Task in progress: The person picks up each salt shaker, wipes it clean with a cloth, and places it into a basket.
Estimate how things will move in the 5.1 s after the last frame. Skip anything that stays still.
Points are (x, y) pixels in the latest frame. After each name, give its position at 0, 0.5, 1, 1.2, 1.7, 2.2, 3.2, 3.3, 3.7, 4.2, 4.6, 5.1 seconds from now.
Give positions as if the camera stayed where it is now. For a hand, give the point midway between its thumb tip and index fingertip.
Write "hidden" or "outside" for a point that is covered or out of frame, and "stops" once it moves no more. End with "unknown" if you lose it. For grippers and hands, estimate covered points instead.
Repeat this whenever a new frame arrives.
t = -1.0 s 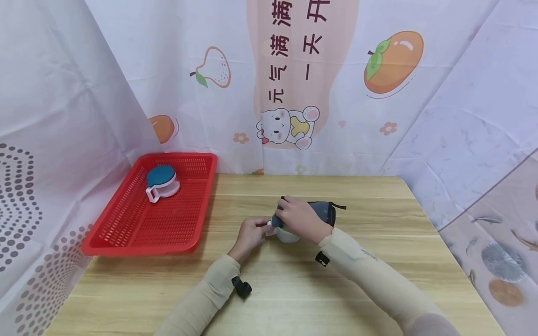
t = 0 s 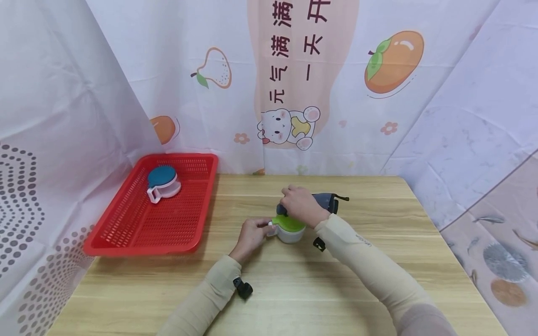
dark gray cloth: (313, 204) (322, 207) (327, 215) (329, 218) (330, 223) (329, 224) (313, 220) (311, 219) (306, 214) (305, 209) (312, 210) (320, 214)
right hand: (285, 207) (294, 209) (300, 213) (301, 216) (301, 220) (300, 223) (283, 225) (282, 225) (279, 218) (279, 213) (284, 210) (294, 211)

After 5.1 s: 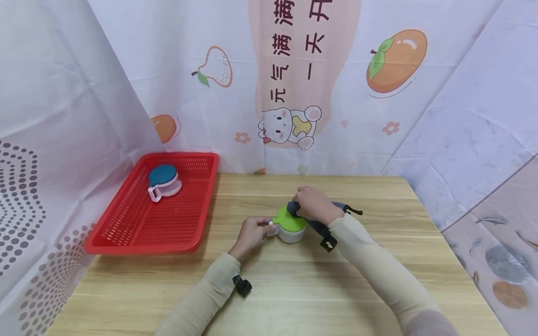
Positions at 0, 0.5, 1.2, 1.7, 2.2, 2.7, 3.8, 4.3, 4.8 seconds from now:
dark gray cloth: (320, 214) (326, 223) (319, 229) (309, 222) (305, 212) (320, 219) (325, 242) (324, 245) (322, 247)
right hand: (295, 211) (301, 218) (290, 226) (282, 221) (281, 211) (295, 210) (308, 223) (311, 227) (311, 230)

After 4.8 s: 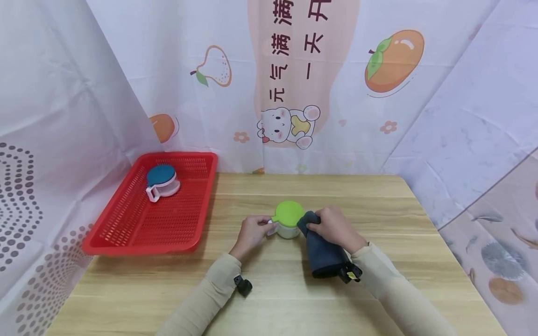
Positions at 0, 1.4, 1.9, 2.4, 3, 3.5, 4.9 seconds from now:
dark gray cloth: (321, 246) (305, 255) (298, 258) (296, 260) (314, 253) (301, 260) (324, 244)
right hand: (311, 229) (297, 237) (292, 239) (291, 242) (308, 235) (294, 241) (320, 225)

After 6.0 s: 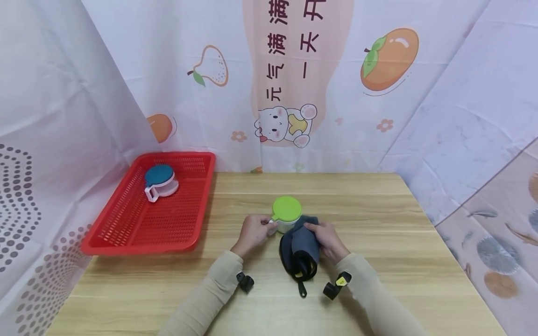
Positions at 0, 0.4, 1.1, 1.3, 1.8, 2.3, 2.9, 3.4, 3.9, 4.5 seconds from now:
salt shaker with green lid: (286, 213) (286, 212) (286, 218) (286, 218) (286, 218) (286, 218) (286, 218) (286, 217) (286, 220) (288, 226)
dark gray cloth: (300, 247) (304, 243) (312, 234) (312, 234) (309, 241) (304, 247) (299, 250) (299, 251) (309, 249) (319, 244)
right hand: (304, 228) (307, 223) (309, 215) (308, 215) (309, 222) (309, 228) (307, 232) (305, 232) (308, 229) (307, 223)

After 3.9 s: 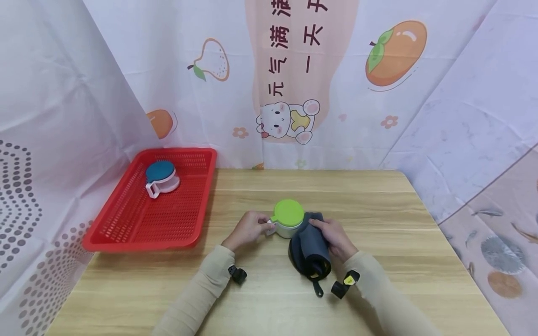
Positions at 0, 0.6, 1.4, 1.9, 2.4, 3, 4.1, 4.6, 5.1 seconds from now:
salt shaker with green lid: (288, 217) (290, 223) (289, 223) (288, 225) (288, 230) stops
dark gray cloth: (310, 246) (321, 242) (317, 251) (314, 252) (318, 252) (321, 244) (325, 246) (319, 253) (318, 254)

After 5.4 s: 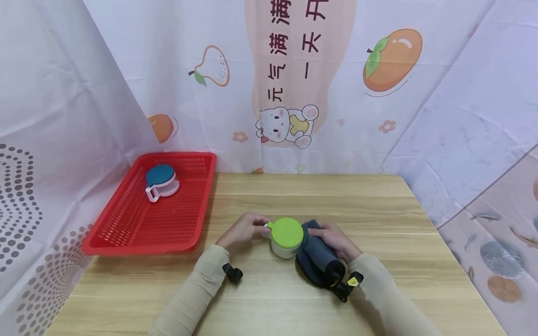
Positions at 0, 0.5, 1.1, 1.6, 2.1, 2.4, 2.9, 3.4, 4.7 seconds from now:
dark gray cloth: (319, 255) (318, 243) (314, 233) (314, 233) (322, 238) (321, 249) (320, 252) (319, 243) (305, 227)
right hand: (307, 236) (300, 226) (293, 222) (294, 222) (309, 222) (311, 229) (305, 234) (301, 228) (281, 223)

